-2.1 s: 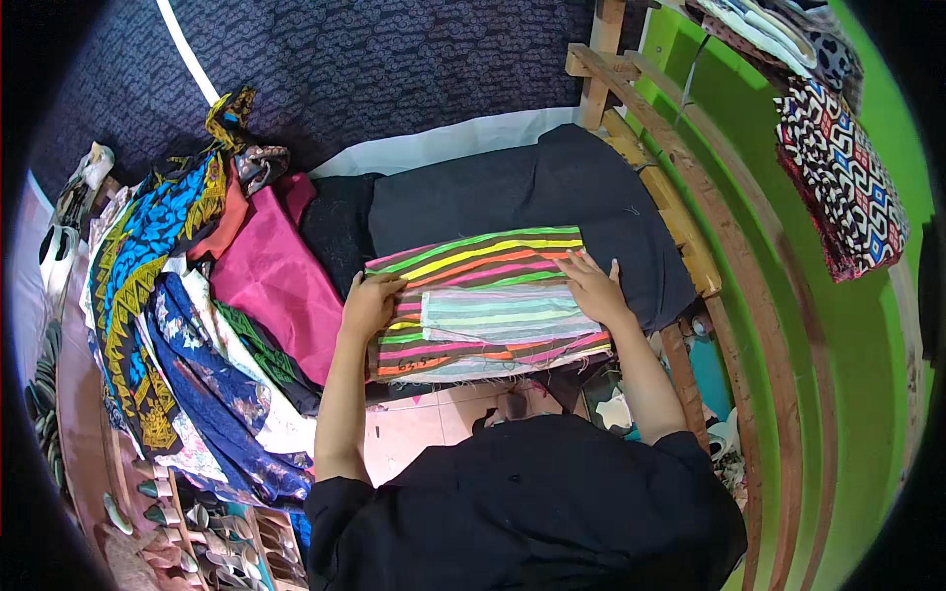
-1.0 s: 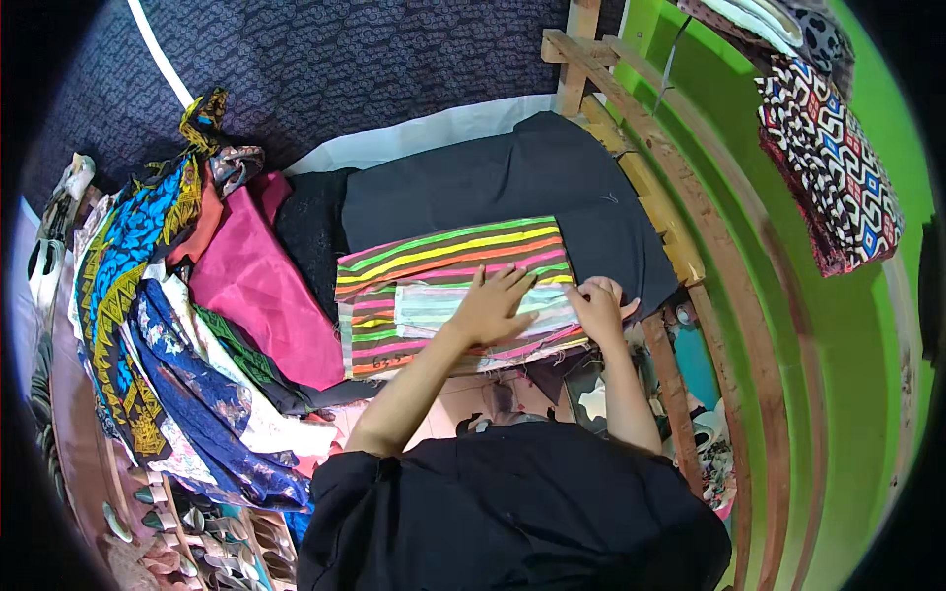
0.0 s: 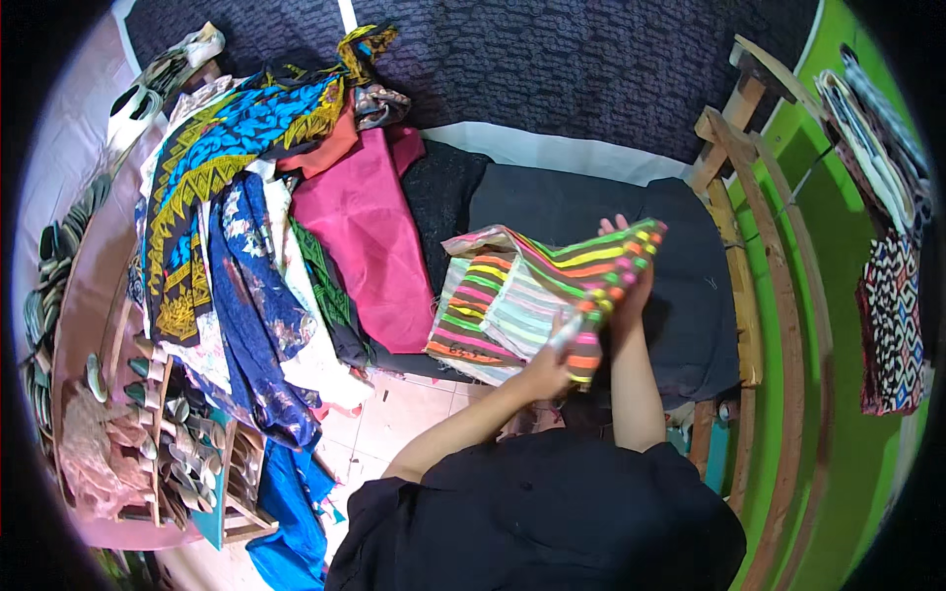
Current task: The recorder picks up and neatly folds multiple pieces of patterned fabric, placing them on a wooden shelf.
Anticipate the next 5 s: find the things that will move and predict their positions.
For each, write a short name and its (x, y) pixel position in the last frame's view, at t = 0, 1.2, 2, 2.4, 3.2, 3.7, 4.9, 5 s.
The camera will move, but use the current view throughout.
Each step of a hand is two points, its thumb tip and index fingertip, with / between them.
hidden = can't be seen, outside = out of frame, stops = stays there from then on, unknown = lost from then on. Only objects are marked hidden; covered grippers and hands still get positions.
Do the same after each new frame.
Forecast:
multicolored striped fabric: (544, 295) (483, 321) (485, 310) (490, 311) (727, 422) hidden (913, 344) (913, 344)
left hand: (584, 359)/(583, 316) (406, 319)/(439, 314) (444, 328)/(421, 322) (445, 326)/(422, 320) (689, 316)/(708, 295) unknown
right hand: (650, 247)/(620, 220) (480, 246)/(489, 227) (515, 284)/(528, 261) (534, 277)/(549, 269) (804, 482)/(861, 479) unknown

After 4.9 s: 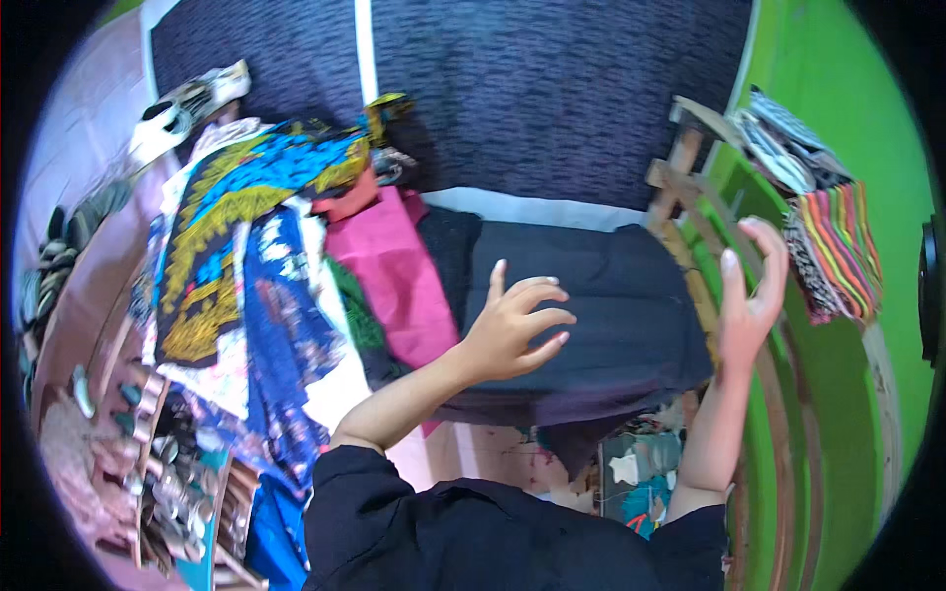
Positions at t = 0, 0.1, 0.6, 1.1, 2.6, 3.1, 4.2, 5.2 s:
blue floral batik cloth with gold border: (244, 192) (244, 192) (244, 192) (228, 212) (397, 302) (428, 333) (504, 479) outside
left hand: (559, 340)/(567, 325) (486, 354)/(489, 339) (305, 401)/(297, 391) (214, 280)/(180, 265) (258, 353)/(200, 349) (359, 366)/(345, 356) (380, 517)/(376, 515) outside
right hand: (733, 255)/(745, 230) (654, 281)/(662, 258) (441, 337)/(440, 328) (334, 322)/(332, 312) (599, 391)/(599, 374) (657, 431)/(657, 416) (653, 546)/(649, 536) outside/(587, 587)

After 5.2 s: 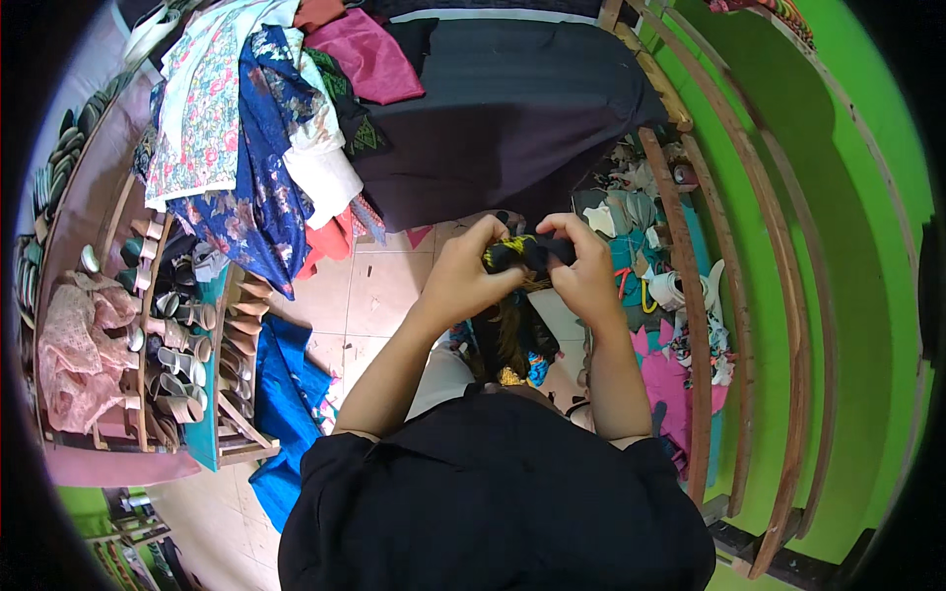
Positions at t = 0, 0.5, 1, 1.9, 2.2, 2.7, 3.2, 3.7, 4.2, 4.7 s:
blue floral batik cloth with gold border: (517, 303) (469, 258) (397, 221) (387, 231) (335, 248) (329, 210) (446, 215) (443, 242) (443, 277) (444, 284)
left hand: (518, 265)/(502, 248) (468, 176)/(444, 162) (365, 100)/(355, 84) (194, 167)/(195, 158) (273, 133)/(294, 104) (180, 99)/(220, 83) (318, 147)/(372, 183) (419, 208)/(428, 180) (429, 274)/(435, 236) (421, 220)/(427, 220)
right hand: (549, 253)/(547, 229) (510, 237)/(522, 210) (525, 203)/(554, 146) (667, 96)/(672, 95) (521, 123)/(530, 54) (436, 244)/(436, 230) (464, 196)/(445, 170) (467, 259)/(504, 192) (445, 234)/(440, 222) (439, 242)/(439, 219)

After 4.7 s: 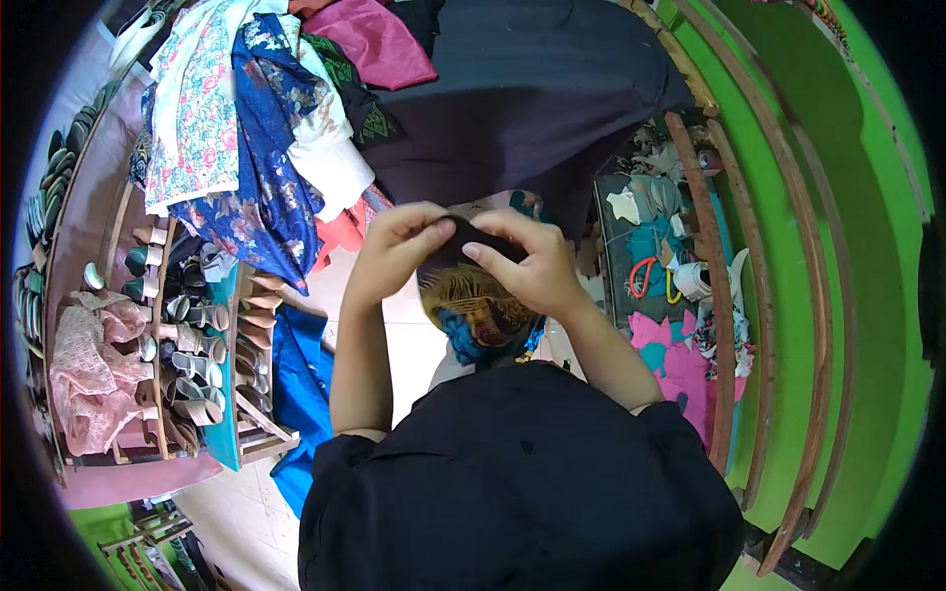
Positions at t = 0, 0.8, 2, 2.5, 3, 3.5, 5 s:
blue floral batik cloth with gold border: (476, 298) (395, 282) (428, 216) (488, 269) (454, 225) (471, 279) (510, 285)
left hand: (449, 230)/(455, 228) (187, 204)/(184, 187) (128, 198)/(124, 195) (473, 250)/(462, 162) (289, 123)/(295, 118) (469, 223)/(463, 206) (480, 247)/(480, 247)
right hand: (469, 253)/(468, 227) (521, 267)/(511, 255) (655, 177)/(655, 157) (508, 215)/(502, 206) (612, 228)/(606, 222) (481, 231)/(496, 169) (566, 267)/(568, 247)

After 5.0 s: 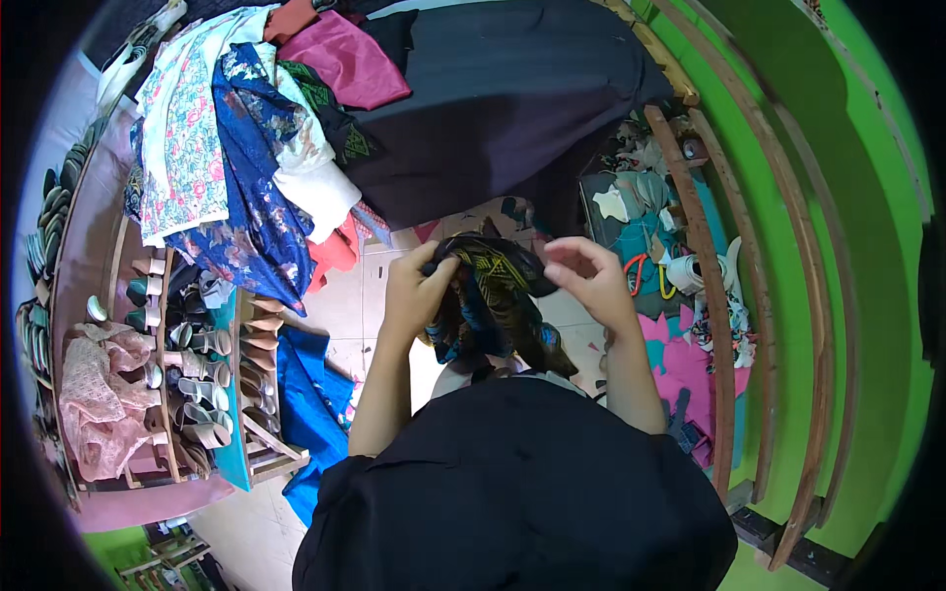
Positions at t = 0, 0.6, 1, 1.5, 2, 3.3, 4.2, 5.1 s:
blue floral batik cloth with gold border: (491, 295) (481, 291) (491, 282) (513, 295) (485, 314) (470, 326) (401, 238) (365, 300)
left hand: (457, 260)/(458, 261) (435, 250)/(438, 251) (449, 244)/(451, 244) (431, 244)/(434, 241) (449, 250)/(468, 260) (448, 267)/(464, 262) (159, 175)/(171, 168) (119, 298)/(124, 283)
right hand: (545, 274)/(546, 253) (553, 267)/(551, 260) (583, 251)/(582, 248) (626, 224)/(631, 222) (490, 259)/(493, 264) (480, 290)/(471, 279) (584, 184)/(573, 163) (584, 300)/(586, 299)

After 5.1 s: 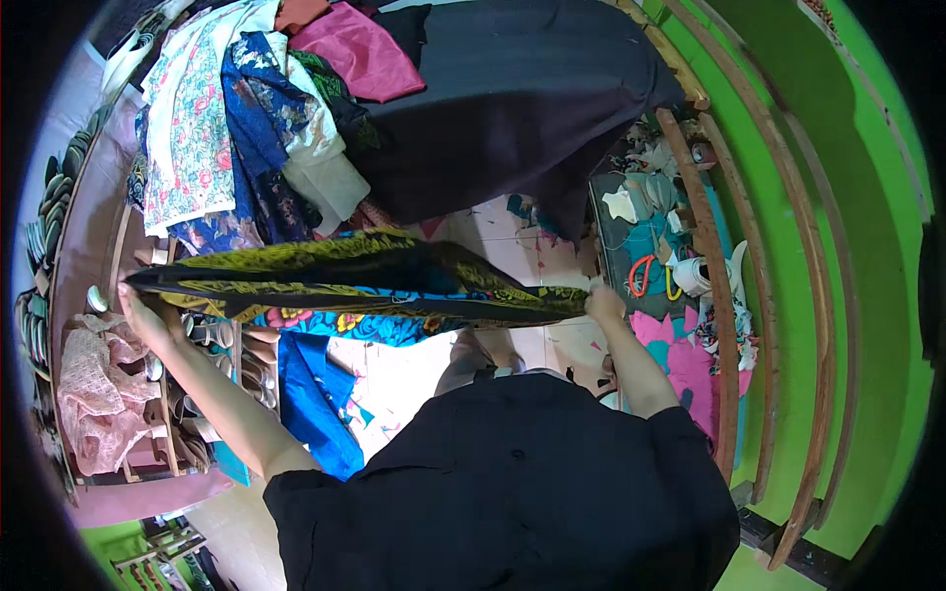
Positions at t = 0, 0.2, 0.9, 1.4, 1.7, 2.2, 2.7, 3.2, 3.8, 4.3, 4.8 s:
blue floral batik cloth with gold border: (377, 293) (398, 303) (490, 307) (511, 319) (499, 281) (496, 228) (479, 166) (418, 29) (460, 45) (468, 34) (511, 63)
left hand: (121, 285)/(127, 270) (168, 287)/(178, 279) (479, 266)/(463, 267) (509, 258)/(498, 251) (392, 225)/(388, 217) (319, 221)/(317, 201) (257, 93)/(262, 99) (235, 24)/(213, 42) (304, 16)/(279, 27) (281, 12)/(277, 12) (494, 32)/(485, 22)
right hand: (592, 299)/(594, 299) (605, 271)/(599, 269) (558, 282)/(565, 282) (517, 265)/(516, 237) (621, 155)/(622, 145) (704, 87)/(712, 94) (691, 6)/outside outside outside (617, 1)/(623, 10) (613, 59)/(626, 72)

